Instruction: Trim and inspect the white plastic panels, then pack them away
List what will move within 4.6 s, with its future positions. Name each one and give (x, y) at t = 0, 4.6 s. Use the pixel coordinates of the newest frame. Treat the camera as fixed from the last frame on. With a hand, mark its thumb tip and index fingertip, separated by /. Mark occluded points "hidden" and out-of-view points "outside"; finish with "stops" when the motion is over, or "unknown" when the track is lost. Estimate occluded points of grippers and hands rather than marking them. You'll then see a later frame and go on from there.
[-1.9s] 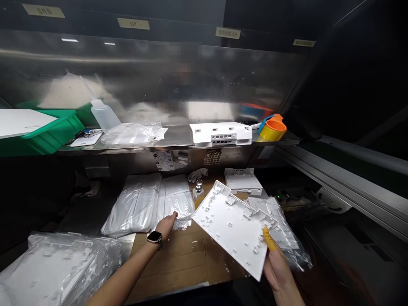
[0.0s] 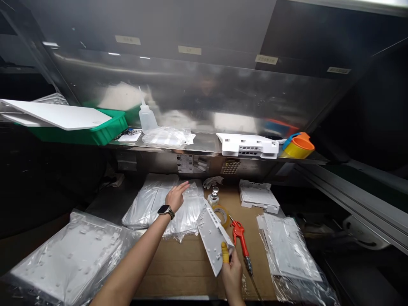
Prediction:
left hand: (190, 197)/(191, 189) (237, 225)/(217, 199)
right hand: (226, 249)/(226, 242) (327, 244)/(324, 231)

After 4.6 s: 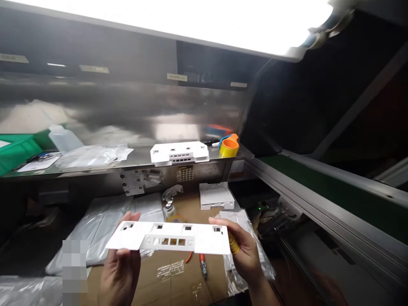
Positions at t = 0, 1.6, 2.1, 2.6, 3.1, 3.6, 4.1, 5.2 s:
white plastic panel: (169, 237) (175, 246) (171, 245) (163, 249) (151, 258) (156, 263) (163, 263) outside
left hand: (126, 242)/(130, 217) (72, 270)/(114, 233) (107, 242)/(127, 224) (82, 247)/(115, 224) (97, 255)/(116, 240) (126, 277)/(131, 285) (131, 290)/(132, 292) outside
right hand: (221, 234)/(216, 223) (210, 243)/(208, 227) (216, 236)/(212, 220) (215, 247)/(211, 233) (208, 256)/(203, 239) (215, 247)/(210, 237) (209, 248)/(205, 239) (169, 208)/(170, 205)

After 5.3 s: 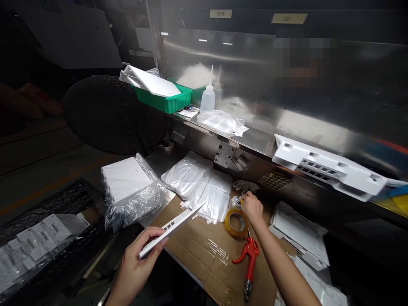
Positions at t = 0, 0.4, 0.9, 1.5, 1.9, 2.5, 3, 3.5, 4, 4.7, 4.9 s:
white plastic panel: (172, 228) (172, 226) (168, 223) (180, 233) (180, 239) (179, 244) (185, 250) (182, 264) (203, 233) (199, 233) (199, 233)
small white wiping wad: hidden hidden hidden (200, 236) (198, 249) (218, 227) (266, 206) (224, 243) (228, 265) (181, 299) (165, 301)
left hand: (165, 240)/(164, 236) (165, 239)/(164, 236) (161, 241)/(161, 238) (173, 257)/(184, 254) (173, 265)/(183, 264) (173, 267)/(182, 268) (169, 265)/(170, 269) (176, 268)/(173, 272) (161, 225)/(186, 215) (183, 221)/(177, 198) (183, 224)/(175, 199)
right hand: (240, 200)/(242, 199) (240, 201)/(242, 198) (239, 198)/(241, 197) (208, 245)/(202, 242) (208, 255)/(201, 252) (219, 237)/(215, 238) (269, 211)/(268, 209) (233, 254)/(227, 244) (235, 276)/(231, 265) (188, 301)/(180, 297) (182, 305)/(175, 300)

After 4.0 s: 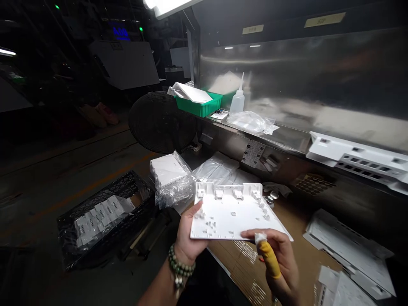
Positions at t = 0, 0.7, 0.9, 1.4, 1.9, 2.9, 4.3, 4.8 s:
white plastic panel: (236, 212) (233, 211) (233, 211) (229, 215) (213, 218) (208, 242) (215, 246) (213, 219)
small white wiping wad: (260, 238) (222, 249) (211, 246) (222, 247) (273, 237) (273, 207) (266, 217) (235, 222)
left hand: (201, 202)/(219, 199) (220, 198)/(212, 183) (221, 199)/(212, 184) (214, 202)/(204, 186) (180, 199)/(200, 191) (175, 225)/(177, 203) (219, 235)/(213, 211) (220, 234)/(229, 217)
right hand: (266, 247)/(263, 238) (227, 252)/(222, 246) (224, 253)/(219, 246) (230, 252)/(226, 249) (283, 245)/(278, 239) (276, 212)/(270, 208) (267, 213)/(268, 218) (242, 231)/(242, 224)

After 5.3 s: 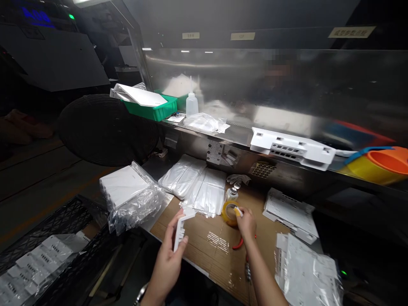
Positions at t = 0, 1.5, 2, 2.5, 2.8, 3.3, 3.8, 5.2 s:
white plastic panel: (182, 227) outside outside (144, 278) (185, 250) (257, 233) (283, 251) (207, 225)
red air blow gun: (245, 243) (168, 305) outside (261, 245) (250, 235) (253, 232) stops
left hand: (186, 233)/(182, 214) outside outside unknown
right hand: (237, 208)/(239, 208) outside outside (254, 241)/(249, 248) (246, 234)/(248, 230) (282, 259)/(273, 248) (306, 288)/(300, 271) (232, 223)/(224, 221)

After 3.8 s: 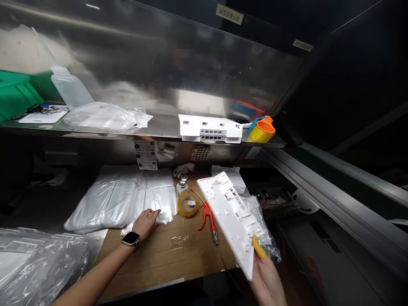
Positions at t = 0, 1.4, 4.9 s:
white plastic panel: (231, 219) (163, 240) hidden
left hand: (160, 220)/(160, 213) (160, 207)/(162, 207) unknown
right hand: (249, 238)/(243, 225) (188, 221)/(181, 221) (273, 241)/(274, 231)

